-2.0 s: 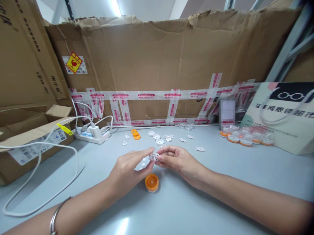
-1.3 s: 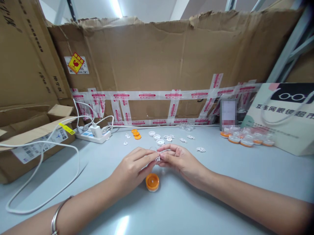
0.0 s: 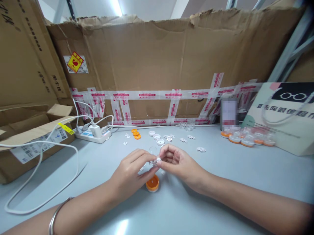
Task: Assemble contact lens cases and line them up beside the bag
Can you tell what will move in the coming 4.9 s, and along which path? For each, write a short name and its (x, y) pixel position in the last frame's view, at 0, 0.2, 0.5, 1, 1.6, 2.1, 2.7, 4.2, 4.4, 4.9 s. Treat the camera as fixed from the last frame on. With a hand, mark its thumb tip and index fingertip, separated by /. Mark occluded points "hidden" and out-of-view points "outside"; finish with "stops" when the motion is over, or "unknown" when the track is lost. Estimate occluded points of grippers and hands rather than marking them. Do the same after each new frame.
left hand: (155, 166)/(159, 162) (154, 166)/(159, 161) (156, 165)/(159, 160) (154, 165)/(154, 164) (153, 166)/(158, 155) (152, 163)/(158, 156) (151, 162)/(156, 159) (155, 164)/(159, 158) (154, 164)/(157, 158) (156, 166)/(156, 160)
right hand: (156, 164)/(162, 158) (157, 161)/(157, 157) (157, 161)/(161, 154) (162, 165)/(163, 160) (158, 161)/(154, 158) (159, 163)/(154, 158) (156, 165)/(151, 160) (157, 162)/(155, 160) stops

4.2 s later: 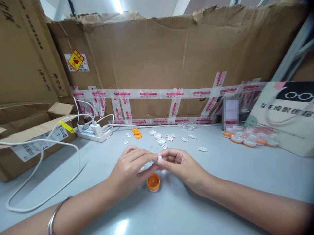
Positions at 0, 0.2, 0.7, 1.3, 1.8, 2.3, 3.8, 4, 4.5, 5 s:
white lens basket holder: (158, 159) (158, 159) (158, 159) (157, 157) (155, 161) (157, 159) (155, 156) (154, 152) (154, 156) (156, 158)
left hand: (156, 164)/(160, 158) (156, 163)/(159, 158) (157, 166)/(157, 160) (152, 162)/(156, 157) (153, 164)/(155, 161) (155, 165)/(159, 158) (151, 160)/(156, 154) (149, 155)/(153, 150) (152, 159)/(154, 154) (153, 164)/(156, 156)
right hand: (158, 161)/(156, 159) (159, 162)/(156, 159) (159, 163)/(157, 161) (158, 162)/(154, 157) (158, 161)/(154, 162) (160, 159)/(156, 159) (160, 154)/(156, 152) (161, 154)/(159, 155) (158, 159)/(159, 159) (160, 156)/(158, 157)

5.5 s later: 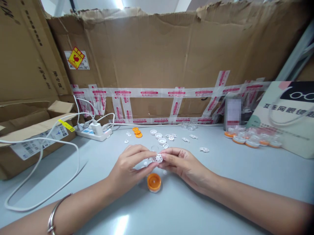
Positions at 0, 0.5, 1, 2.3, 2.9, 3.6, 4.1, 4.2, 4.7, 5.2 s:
white lens basket holder: (158, 158) (158, 159) (160, 158) (154, 180) (155, 177) (149, 152) (151, 141) (152, 140) (159, 151) (161, 156)
orange lens case cap: (154, 182) (154, 182) (154, 182) (154, 182) (156, 185) (151, 156) (152, 150) (151, 149) (155, 157) (156, 162)
clear lens case cup: (155, 148) (155, 148) (155, 148) (155, 148) (155, 148) (155, 148) (161, 153) (164, 148) (167, 146) (166, 157)
left hand: (154, 163)/(158, 156) (156, 163)/(159, 157) (157, 166)/(159, 157) (149, 157)/(155, 160) (154, 172)/(160, 167) (153, 164)/(151, 154) (153, 153)/(152, 144) (152, 153)/(153, 143) (158, 161)/(163, 153) (157, 164)/(158, 155)
right hand: (163, 155)/(159, 157) (162, 157)/(159, 157) (160, 160)/(161, 156) (157, 181)/(151, 182) (160, 181)/(155, 182) (166, 148)/(161, 144) (162, 157)/(154, 156) (164, 148)/(159, 144) (169, 146)/(164, 140) (168, 162)/(162, 152)

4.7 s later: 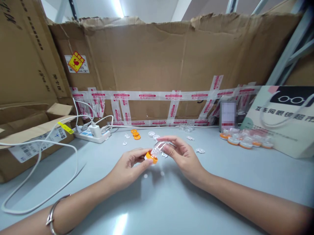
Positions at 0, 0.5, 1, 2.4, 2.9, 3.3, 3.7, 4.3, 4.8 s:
white lens basket holder: (155, 152) (157, 157) (158, 170) hidden hidden hidden hidden hidden hidden
orange lens case cap: (151, 157) (151, 161) (152, 170) (219, 139) (223, 140) (226, 141) (228, 142) stops
clear lens case cup: (161, 147) (159, 156) (160, 170) hidden hidden hidden (230, 136) stops
small white round disc: (125, 144) (125, 144) (125, 144) (125, 144) (125, 144) (125, 144) (124, 146) (163, 190) (160, 186)
left hand: (154, 161)/(159, 153) (153, 164)/(154, 156) (155, 170)/(156, 164) (152, 159)/(154, 163) (150, 158)/(151, 163) (126, 134)/(128, 134) (124, 142)/(127, 141) (170, 199)/(173, 202) (145, 156)/(147, 156)
right hand: (163, 147)/(159, 141) (162, 161)/(157, 152) (167, 174)/(157, 171) (224, 141)/(217, 136) (227, 139)/(222, 137) (196, 134)/(197, 135) (192, 138)/(190, 141) (191, 144)/(188, 146) (188, 145)/(185, 146)

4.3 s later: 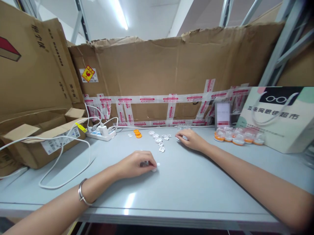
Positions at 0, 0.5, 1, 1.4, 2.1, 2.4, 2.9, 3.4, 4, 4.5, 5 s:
orange lens case cap: (138, 136) (138, 136) (140, 135) (138, 141) (153, 166) (154, 166) (153, 166) (153, 166) (153, 166) (155, 165) (156, 164)
small translucent plastic piece: (129, 133) (129, 133) (129, 133) (129, 133) (129, 133) (129, 133) (123, 139) (124, 142) (137, 142) (155, 162) hidden
left hand: (155, 168)/(157, 170) (141, 143)/(142, 143) (138, 138)/(140, 139) (140, 142)/(138, 143) (153, 171)/(159, 162) (152, 161)/(156, 154) (122, 141)/(123, 142) (123, 145)/(123, 146) (136, 143)/(136, 145) (153, 161)/(154, 164) (155, 159)/(155, 163)
right hand: (178, 137)/(176, 139) (176, 138)/(175, 139) (176, 139)/(175, 140) (171, 140)/(169, 141) (166, 144)/(165, 146) (164, 146)/(162, 148) (165, 148)/(163, 149) (165, 148)/(163, 150) (164, 148)/(163, 150) (164, 152)/(162, 152) (156, 165)/(156, 161)

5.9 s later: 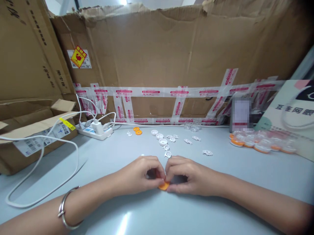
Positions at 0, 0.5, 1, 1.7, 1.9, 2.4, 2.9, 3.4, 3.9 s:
small translucent plastic piece: hidden hidden (163, 183) (163, 183) (163, 183) (165, 182) (170, 184) (171, 186) (168, 188)
left hand: (163, 183)/(165, 182) (163, 182)/(166, 183) (162, 187)/(163, 185) (162, 186)/(164, 185) (162, 186)/(164, 185) (162, 186)/(165, 184) (166, 187)/(168, 186) (166, 188)/(168, 187) (163, 185)/(165, 184)
right hand: (169, 191)/(168, 187) (169, 192)/(168, 188) (169, 193)/(168, 189) (170, 192)/(167, 188) (169, 192)/(166, 185) (171, 191)/(170, 185) (175, 193)/(173, 185) (175, 196)/(174, 185) (184, 143)/(182, 145)

